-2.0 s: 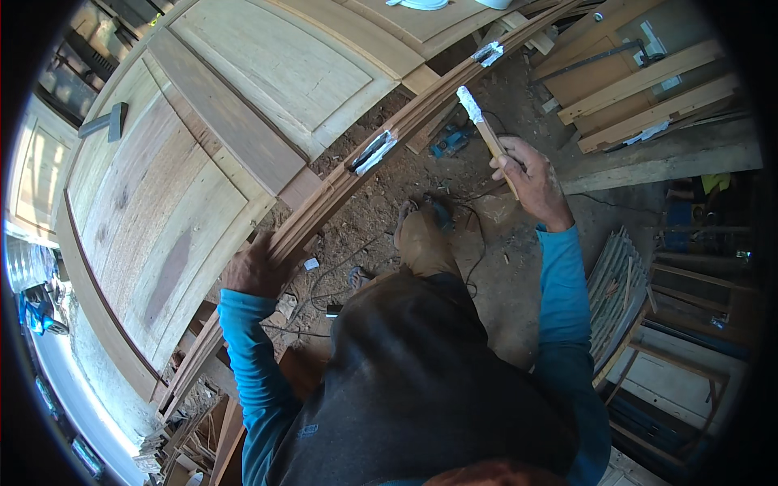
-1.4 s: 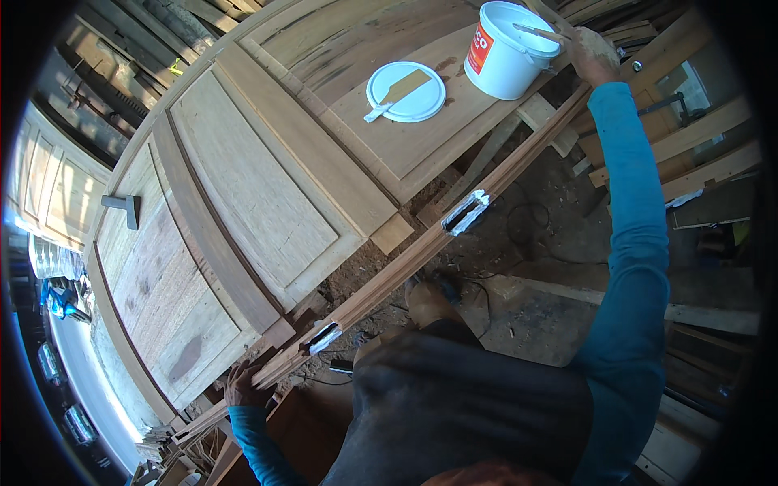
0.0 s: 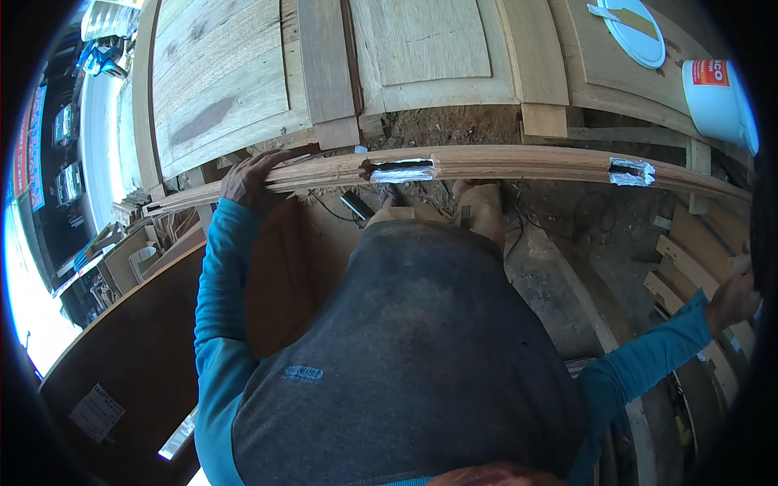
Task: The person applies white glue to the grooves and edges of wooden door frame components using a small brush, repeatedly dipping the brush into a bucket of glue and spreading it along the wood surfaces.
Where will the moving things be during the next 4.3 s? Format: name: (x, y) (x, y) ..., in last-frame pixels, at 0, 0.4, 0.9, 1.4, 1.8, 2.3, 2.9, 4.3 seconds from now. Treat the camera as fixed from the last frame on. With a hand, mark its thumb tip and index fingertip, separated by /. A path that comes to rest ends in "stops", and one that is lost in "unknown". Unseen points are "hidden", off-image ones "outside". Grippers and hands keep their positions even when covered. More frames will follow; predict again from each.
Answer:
wooden glue applicator stick: hidden (566, 238) (443, 214) (458, 203) (463, 208) (464, 212) (465, 218) (470, 241)
long grooved wooden door stile: (438, 164) (434, 152) (420, 162) (416, 164) (423, 160) (422, 161) (424, 160) (422, 174)
left hand: (287, 190)/(286, 155) (299, 185)/(292, 152) (304, 185)/(295, 157) (304, 186)/(296, 160) (304, 183)/(296, 158) (307, 187)/(296, 160) (308, 190)/(298, 161) (309, 191)/(299, 166)
right hand: (754, 262)/(753, 246) (554, 268)/(556, 241) (458, 240)/(467, 220) (471, 227)/(482, 213) (471, 231)/(482, 220) (470, 233)/(484, 234) (460, 240)/(473, 243) (473, 275)/(484, 278)

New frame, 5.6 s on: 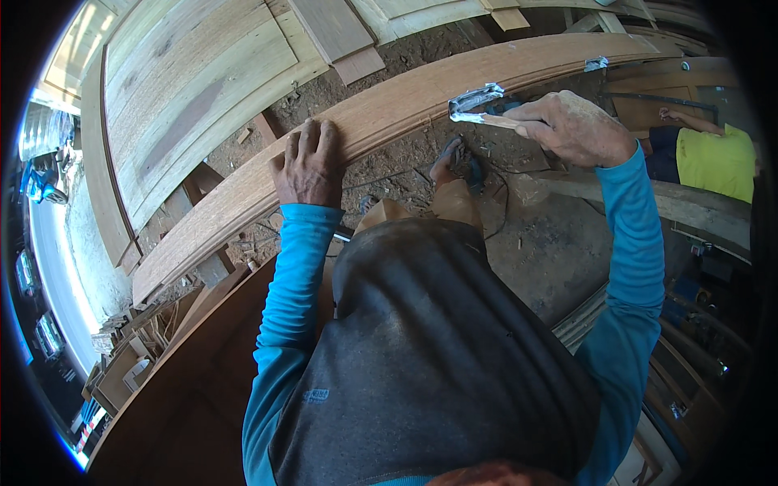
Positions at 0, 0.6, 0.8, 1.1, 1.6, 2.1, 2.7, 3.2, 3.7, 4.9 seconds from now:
wooden glue applicator stick: (501, 122) (468, 134) (460, 130) (452, 135) (457, 129) (486, 131) (508, 123) (517, 109) (466, 116) outside
long grooved wooden door stile: (456, 87) (452, 76) (455, 73) (453, 72) (455, 74) (455, 74) (460, 75) (456, 73) (453, 63) (432, 100)
left hand: (337, 155)/(328, 123) (336, 150)/(323, 125) (336, 148)/(323, 124) (336, 149)/(324, 125) (338, 149)/(324, 126) (340, 149)/(326, 114) (341, 148)/(327, 123) (339, 141)/(323, 120) (334, 135)/(318, 119) (302, 153)/(289, 120)
right hand: (522, 128)/(509, 118) (482, 159)/(482, 136) (465, 161)/(456, 141) (461, 161)/(454, 139) (468, 153)/(461, 135) (490, 142)/(474, 135) (512, 146)/(516, 116) (509, 137)/(514, 105) (489, 139)/(485, 109) outside

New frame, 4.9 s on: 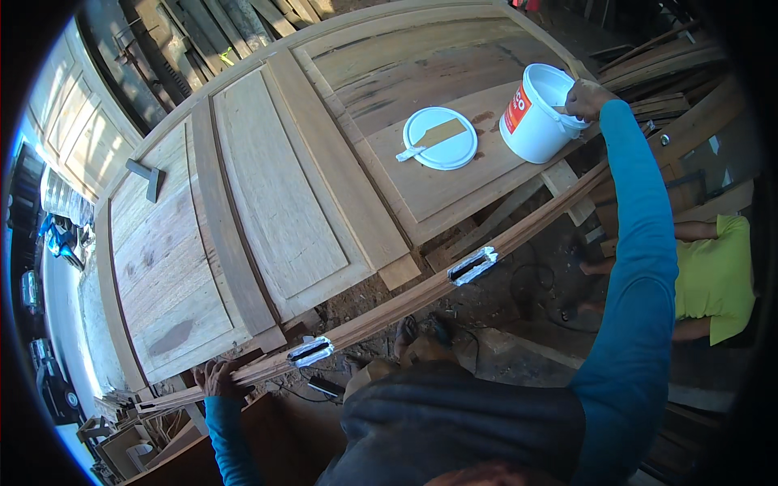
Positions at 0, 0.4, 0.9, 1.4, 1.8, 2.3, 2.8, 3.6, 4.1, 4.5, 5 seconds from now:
wooden glue applicator stick: (564, 109) (564, 102) (563, 100) (565, 92) (562, 94) (552, 101) (566, 92) (595, 80) (498, 137) (200, 419) (189, 437)
long grooved wooden door stile: (346, 334) (349, 336) (339, 335) (335, 335) (350, 332) (345, 335) (346, 335) (339, 336) (244, 408) (219, 387) (210, 411)
left hand: (247, 385)/(235, 366) (251, 389)/(239, 370) (255, 387)/(240, 364) (256, 380)/(242, 359) (247, 388)/(237, 369) (247, 389)/(236, 369) (246, 387)/(237, 369) (254, 383)/(235, 358) (137, 410)/(131, 414) (138, 394)/(143, 385) (146, 398)/(151, 395)
right hand: (567, 107)/(570, 100) (577, 108)/(581, 106) (574, 105)/(575, 97) (572, 88)/(576, 92) (574, 102)/(577, 100) (559, 107)/(563, 98) (575, 95)/(576, 94) (591, 93)/(596, 89) (502, 170)/(502, 147) (209, 433)/(206, 417) (199, 451)/(198, 439)

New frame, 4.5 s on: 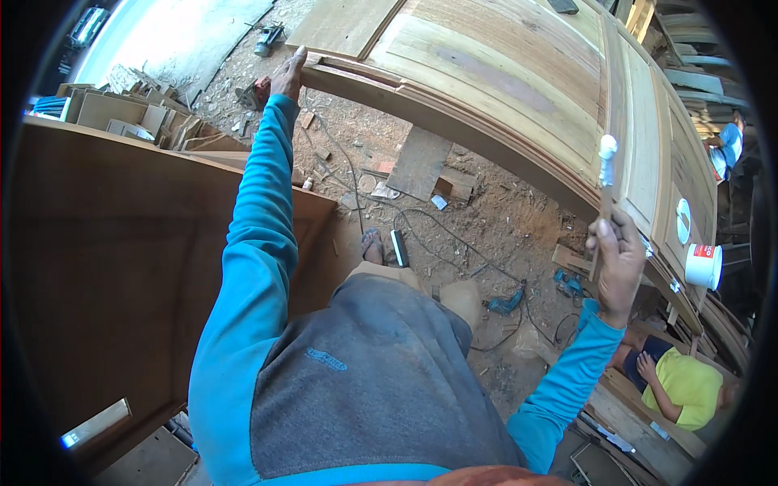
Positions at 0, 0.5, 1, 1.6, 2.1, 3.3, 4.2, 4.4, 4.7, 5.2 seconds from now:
wooden glue applicator stick: (605, 200) (469, 174) (441, 150) (456, 183) (448, 174) (462, 222) (467, 242) (476, 258) (488, 234) (496, 194)
long grooved wooden door stile: (571, 185) (544, 188) (524, 173) (529, 179) (545, 192) (530, 94) (575, 99) (583, 87) (575, 89) (528, 49)
left hand: (298, 49)/(301, 52) (306, 63)/(312, 69) (345, 92)/(351, 95) (351, 111)/(359, 112) (340, 104)/(351, 106) (274, 91)/(308, 83) (272, 6)/outside (255, 12)/(283, 0) (257, 14)/(294, 4) outside
right hand: (603, 221)/(601, 204) (471, 205)/(474, 190) (437, 173)/(446, 162) (455, 207)/(466, 191) (456, 204)/(467, 188) (451, 245)/(468, 226) (460, 274)/(474, 253) (466, 287)/(478, 267) (478, 259)/(486, 244) (489, 209)/(494, 199)

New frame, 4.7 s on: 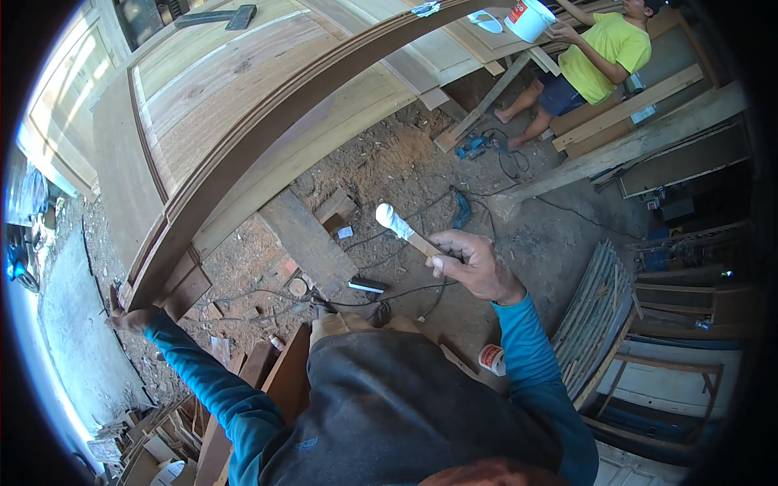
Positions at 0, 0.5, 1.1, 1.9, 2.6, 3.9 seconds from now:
wooden glue applicator stick: (417, 241) (386, 214) (340, 170) (172, 185) (156, 160) (124, 190)
long grooved wooden door stile: (328, 73) (269, 100) (321, 68) (233, 117) (229, 102) (229, 107)
left hand: (107, 322)/(111, 281) (85, 301)/(94, 263) (81, 280)/(95, 248) (143, 253)/(130, 227) (136, 241)/(127, 218) (136, 239)/(123, 216)
right hand: (435, 262)/(424, 245) (398, 231)/(388, 218) (364, 184)/(352, 172) (176, 188)/(177, 178) (159, 154)/(155, 147) (122, 184)/(122, 177)

